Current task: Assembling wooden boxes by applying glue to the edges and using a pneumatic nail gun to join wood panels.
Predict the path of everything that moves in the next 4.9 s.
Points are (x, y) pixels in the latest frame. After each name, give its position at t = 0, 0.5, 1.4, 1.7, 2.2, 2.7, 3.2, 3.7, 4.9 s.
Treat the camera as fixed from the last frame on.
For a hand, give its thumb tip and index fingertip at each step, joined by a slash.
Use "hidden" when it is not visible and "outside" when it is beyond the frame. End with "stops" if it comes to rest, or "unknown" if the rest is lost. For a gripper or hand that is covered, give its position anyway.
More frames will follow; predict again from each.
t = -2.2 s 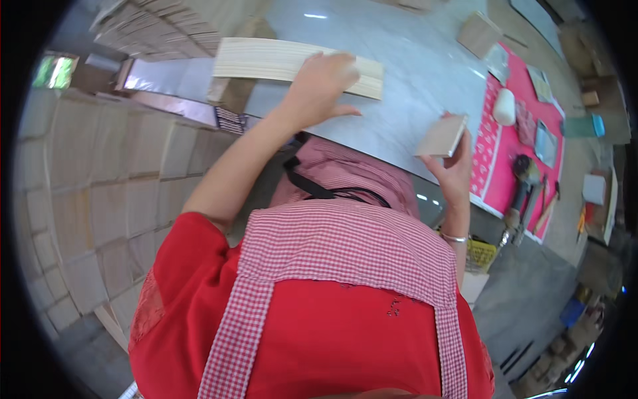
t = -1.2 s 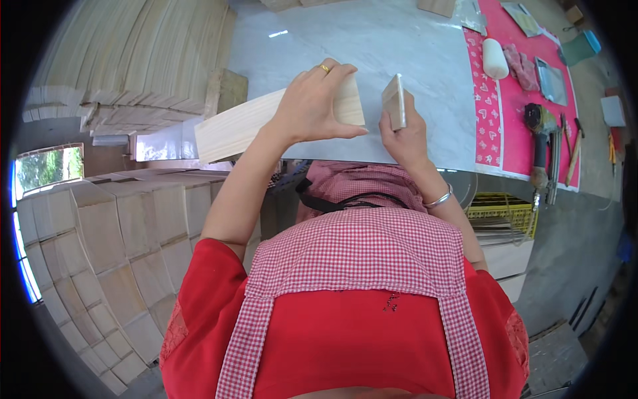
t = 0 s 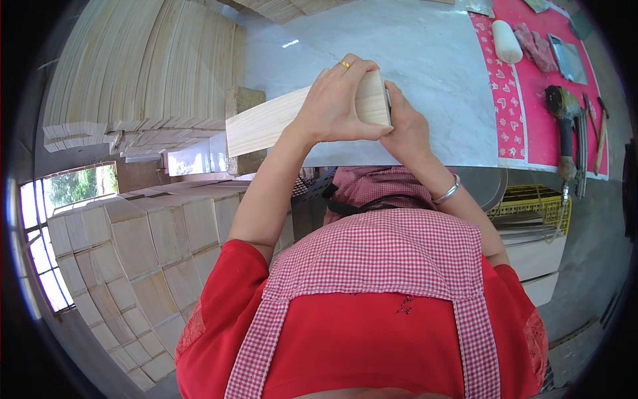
long wooden side panel: (299, 114) (299, 115) (301, 114) (301, 113) (302, 114) (309, 111) (305, 115) (308, 116) (313, 99)
pneumatic nail gun: (566, 124) (566, 124) (566, 124) (566, 124) (566, 124) (566, 124) (566, 124) (566, 124) (473, 90)
left hand: (381, 127)/(373, 69) (381, 128)/(373, 70) (380, 131)/(372, 71) (380, 129)/(372, 71) (379, 128)/(372, 72) (384, 127)/(377, 70) (375, 135)/(367, 79) (388, 125)/(380, 71) (393, 119)/(384, 67)
right hand: (380, 119)/(389, 82) (378, 121)/(387, 82) (383, 144)/(384, 80) (399, 153)/(397, 110) (392, 162)/(390, 119) (392, 117)/(397, 73) (530, 47)/(532, 40) (540, 50)/(550, 59) (484, 128)/(478, 83)

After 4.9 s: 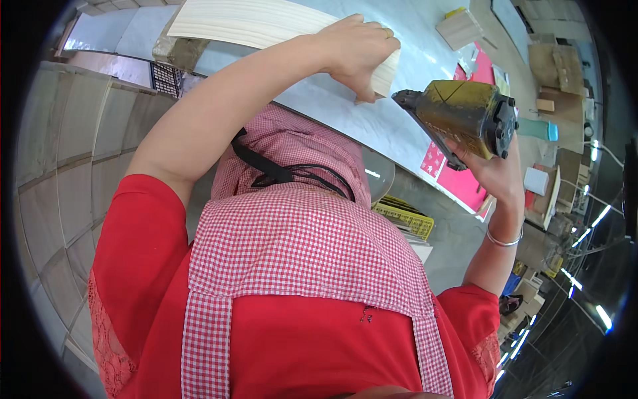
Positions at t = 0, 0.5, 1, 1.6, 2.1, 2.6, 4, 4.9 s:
long wooden side panel: (289, 27) (289, 30) (286, 29) (282, 34) (279, 34) (281, 40) (310, 77) (300, 62)
small wooden end panel: hidden hidden hidden hidden hidden hidden (458, 60) (402, 120)
pneumatic nail gun: (463, 120) (457, 111) (453, 105) (462, 68) (458, 61) (492, 147) (471, 165) (471, 165)
left hand: (365, 93)/(388, 50) (365, 93)/(388, 51) (363, 91)/(384, 48) (367, 94)/(377, 49) (365, 97)/(376, 49) (332, 44)/(326, 21) (273, 102)/(276, 116) (364, 115)/(389, 79)
right hand: (452, 146)/(465, 117) (456, 138)/(464, 112) (444, 134)/(454, 112) (453, 90)/(461, 71) (452, 83)/(457, 68) (482, 162)/(495, 147) (442, 45)/(468, 68) (389, 128)/(411, 112)

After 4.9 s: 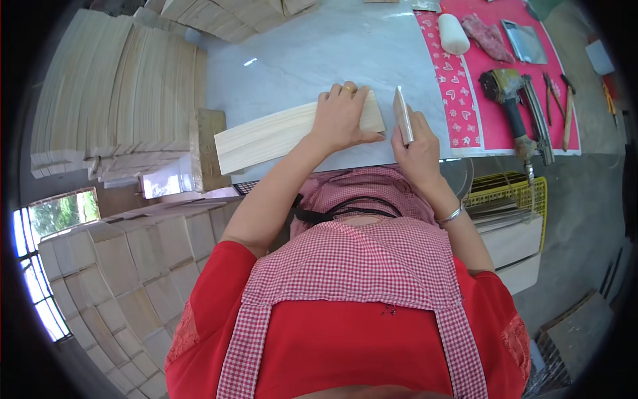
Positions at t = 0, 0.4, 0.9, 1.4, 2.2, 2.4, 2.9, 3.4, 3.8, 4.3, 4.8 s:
long wooden side panel: (297, 130) (277, 125) (283, 123) (283, 123) (285, 124) (285, 124) (284, 120) (284, 120) (281, 128) (288, 125) (291, 120)
small wooden end panel: (403, 115) (367, 110) (367, 111) (367, 111) (371, 111) (374, 111) (370, 108) (369, 108) (366, 114) (375, 108) hidden
left hand: (372, 134)/(366, 89) (356, 140)/(351, 78) (363, 139)/(358, 79) (365, 138)/(358, 79) (365, 139)/(358, 81) (364, 138)/(358, 81) (364, 139)/(358, 78) (361, 135)/(356, 79) (356, 138)/(351, 84) (365, 135)/(362, 80) (375, 131)/(366, 77)
right hand: (397, 131)/(403, 101) (372, 129)/(374, 96) (364, 130)/(373, 97) (365, 129)/(373, 98) (360, 139)/(376, 91) (356, 156)/(369, 83) (389, 152)/(392, 112) (378, 164)/(379, 131) (428, 101)/(434, 77) (491, 43)/(503, 45) (508, 114)/(524, 98)

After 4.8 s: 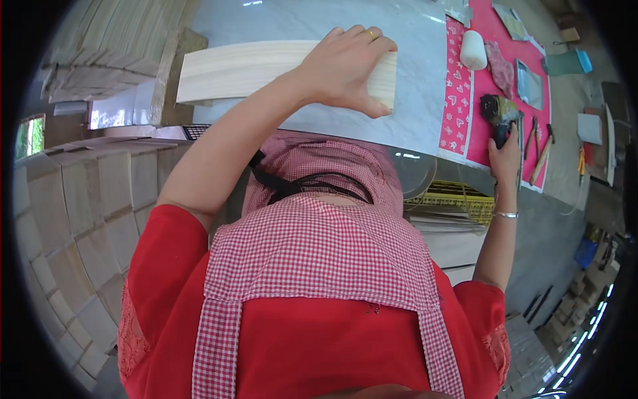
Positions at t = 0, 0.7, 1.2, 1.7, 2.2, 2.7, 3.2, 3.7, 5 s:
long wooden side panel: (285, 68) (299, 55) (299, 53) (299, 58) (300, 61) (299, 66) (303, 74) (331, 95) (343, 86)
small wooden end panel: hidden (196, 102) (197, 104) (196, 104) (196, 104) (196, 104) (197, 103) (227, 56) (252, 71)
small wooden end panel: hidden hidden hidden hidden hidden hidden (399, 111) (434, 89) (459, 88)
pneumatic nail gun: (502, 126) (459, 125) (434, 109) (438, 105) (448, 51) (442, 44) (535, 110) (514, 128) (476, 132)
white glue bottle with red nozzle: (473, 49) (473, 49) (473, 49) (473, 49) (473, 49) (473, 49) (473, 49) (473, 49) (291, 81)
left hand: (379, 107)/(388, 52) (381, 100)/(394, 47) (384, 99)/(395, 50) (383, 102)/(391, 49) (386, 106)/(376, 55) (384, 106)/(377, 56) (319, 64)/(298, 39) (330, 107)/(334, 91) (364, 103)/(358, 73)
right hand: (490, 136)/(509, 128) (479, 141)/(487, 111) (464, 140)/(469, 104) (461, 137)/(469, 103) (465, 84)/(472, 56) (459, 80)/(464, 52) (519, 129)/(529, 118) (504, 141)/(521, 131) (305, 86)/(332, 39)

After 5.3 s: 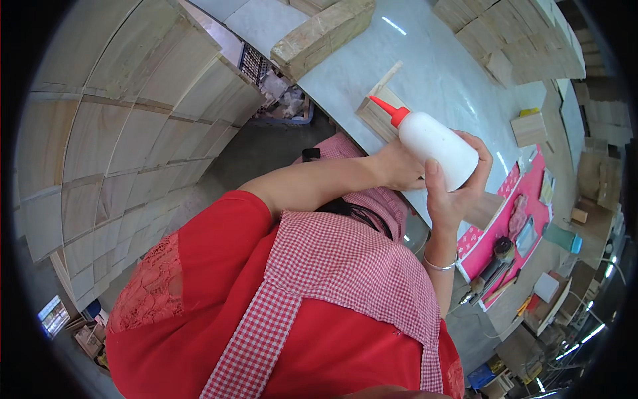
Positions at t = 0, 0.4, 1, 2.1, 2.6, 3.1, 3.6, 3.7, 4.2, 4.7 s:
long wooden side panel: (404, 143) (402, 142) (414, 148) (402, 128) (405, 129) (413, 137) (405, 123) stops
small wooden end panel: (380, 90) (380, 90) (382, 90) (346, 44) (346, 44) (363, 63) (377, 61) stops
small wooden end panel: (482, 210) (484, 210) (483, 211) (463, 182) (464, 182) (464, 194) (470, 187) stops
white glue bottle with red nozzle: (435, 148) (436, 135) (459, 104) (520, 254) (538, 234) (521, 195) stops
left hand: (437, 182)/(449, 158) (435, 183)/(447, 155) (428, 187)/(445, 156) (402, 150)/(427, 128) (399, 150)/(425, 127) (409, 153)/(427, 130) unknown
right hand: (425, 158)/(467, 135) (436, 143)/(466, 126) (461, 110)/(484, 110) (507, 250)/(515, 245) (522, 227)/(525, 227) (505, 184)/(513, 195) (511, 200)/(516, 204) (509, 205)/(514, 208) (514, 203)/(521, 205) (564, 196)/(561, 176)

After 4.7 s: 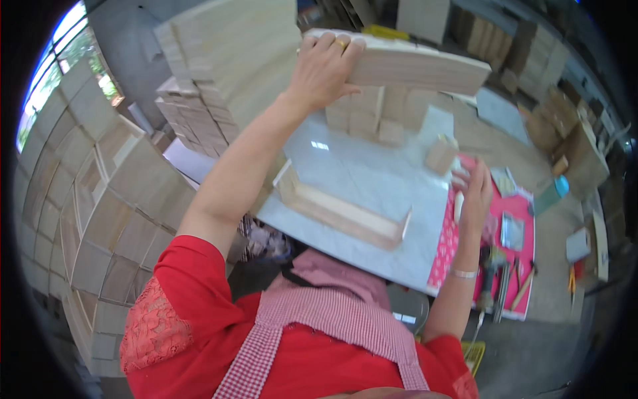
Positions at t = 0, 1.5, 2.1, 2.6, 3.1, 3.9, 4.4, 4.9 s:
long wooden side panel: (394, 66) (327, 190) (334, 199) (339, 200) stops
left hand: (354, 84)/(359, 44) (382, 230)/(402, 190) (378, 243)/(399, 207) stops
right hand: (477, 168)/(471, 159) (402, 249)/(423, 215) (381, 252)/(400, 215) (379, 252)/(400, 214) (379, 252)/(399, 214) (387, 243)/(394, 218) (383, 242)/(393, 214) (387, 226)/(389, 217)

